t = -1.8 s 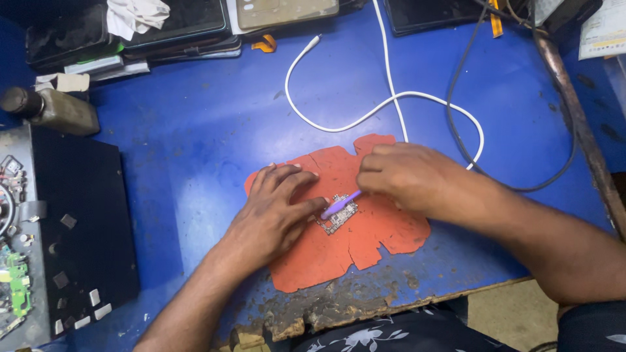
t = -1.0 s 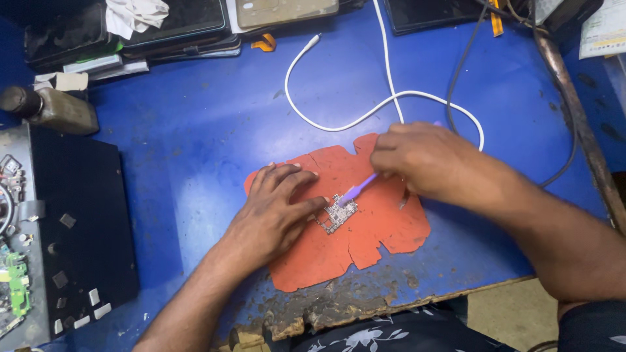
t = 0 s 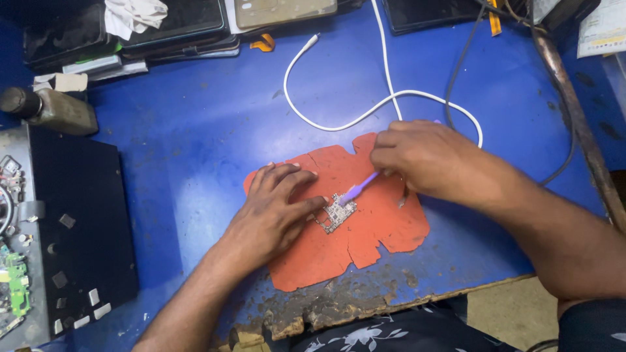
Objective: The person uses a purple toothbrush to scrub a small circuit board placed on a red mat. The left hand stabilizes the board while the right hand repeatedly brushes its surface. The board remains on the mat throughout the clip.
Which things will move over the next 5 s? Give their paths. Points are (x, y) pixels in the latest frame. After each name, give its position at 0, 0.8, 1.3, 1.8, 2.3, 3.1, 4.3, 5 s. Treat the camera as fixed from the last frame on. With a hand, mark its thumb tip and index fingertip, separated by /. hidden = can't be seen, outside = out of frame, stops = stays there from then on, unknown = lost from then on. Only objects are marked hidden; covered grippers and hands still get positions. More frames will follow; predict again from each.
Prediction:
purple toothbrush: (361, 187) (342, 207) (359, 188) (343, 206) (360, 186) (344, 204) (354, 189) (351, 195)
right hand: (393, 181)/(384, 174) (376, 193)/(370, 185) (391, 183)/(383, 176) (379, 189)/(371, 185) (393, 183)/(383, 174) (382, 189)/(374, 184) (390, 194)/(379, 182) (395, 194)/(381, 183)

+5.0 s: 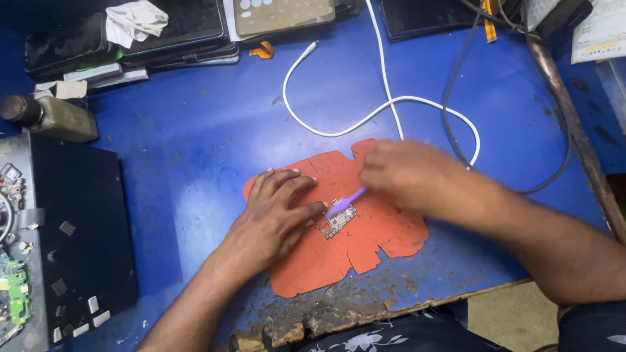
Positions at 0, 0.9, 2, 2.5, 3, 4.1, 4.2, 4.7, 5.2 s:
purple toothbrush: (350, 199) (358, 192) (344, 206) (358, 193) (341, 213) (354, 198) (356, 195) (348, 206) (345, 206)
right hand: (394, 199)/(380, 188) (393, 187)/(383, 182) (387, 197)/(373, 191) (392, 191)/(379, 184) (379, 198)/(371, 195) (394, 203)/(382, 189) (396, 199)/(378, 188) (392, 204)/(371, 194) (389, 202)/(369, 193)

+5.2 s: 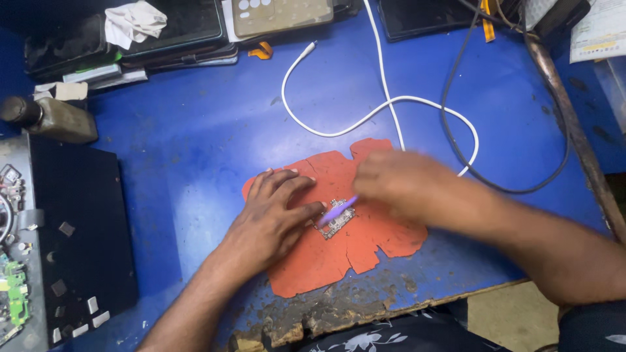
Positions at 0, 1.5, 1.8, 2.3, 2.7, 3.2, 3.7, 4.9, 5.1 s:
purple toothbrush: (344, 206) (359, 193) (356, 196) (342, 210) (343, 212) (359, 191) (345, 207) (351, 203) (362, 193)
right hand: (388, 202)/(369, 193) (395, 189)/(380, 183) (398, 202)/(376, 191) (390, 196)/(371, 189) (383, 198)/(374, 191) (392, 189)/(378, 183) (391, 197)/(378, 192) (395, 201)/(379, 191) (399, 199)/(378, 186)

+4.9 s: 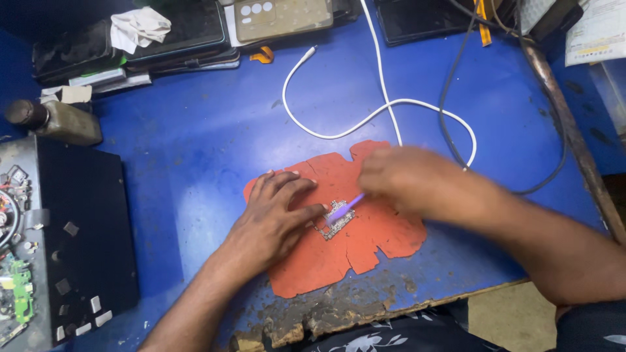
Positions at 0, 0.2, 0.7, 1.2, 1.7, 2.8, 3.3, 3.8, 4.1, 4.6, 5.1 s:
purple toothbrush: (351, 204) (362, 195) (342, 210) (360, 192) (340, 216) (359, 198) (345, 209) (359, 197) (354, 203) stops
right hand: (394, 203)/(379, 192) (399, 201)/(378, 188) (380, 195)/(372, 188) (393, 191)/(383, 183) (373, 199)/(366, 197) (395, 201)/(375, 189) (391, 200)/(374, 192) (394, 201)/(377, 190) (392, 206)/(379, 195) (390, 202)/(371, 191) (395, 210)/(372, 195)

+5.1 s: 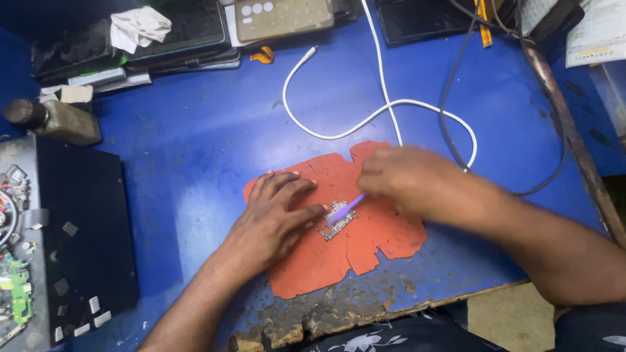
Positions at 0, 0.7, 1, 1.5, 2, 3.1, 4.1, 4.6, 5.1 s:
right hand: (395, 211)/(372, 196) (393, 198)/(377, 189) (388, 206)/(374, 198) (387, 206)/(369, 196) (392, 209)/(372, 197) (387, 197)/(377, 188) (385, 207)/(374, 194) (387, 206)/(371, 198) (390, 204)/(373, 192)

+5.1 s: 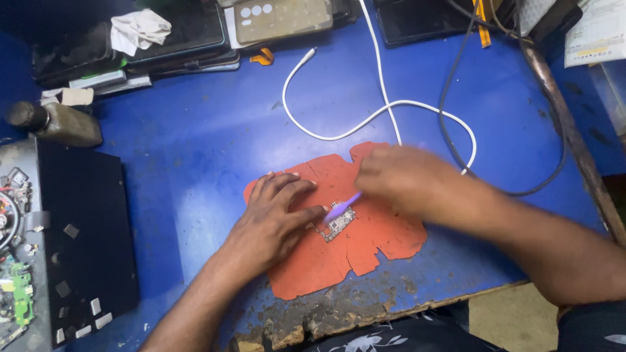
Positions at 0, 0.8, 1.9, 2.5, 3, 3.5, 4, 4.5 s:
purple toothbrush: (348, 203) (345, 216) (357, 195) (352, 206) (349, 212) (349, 207) stops

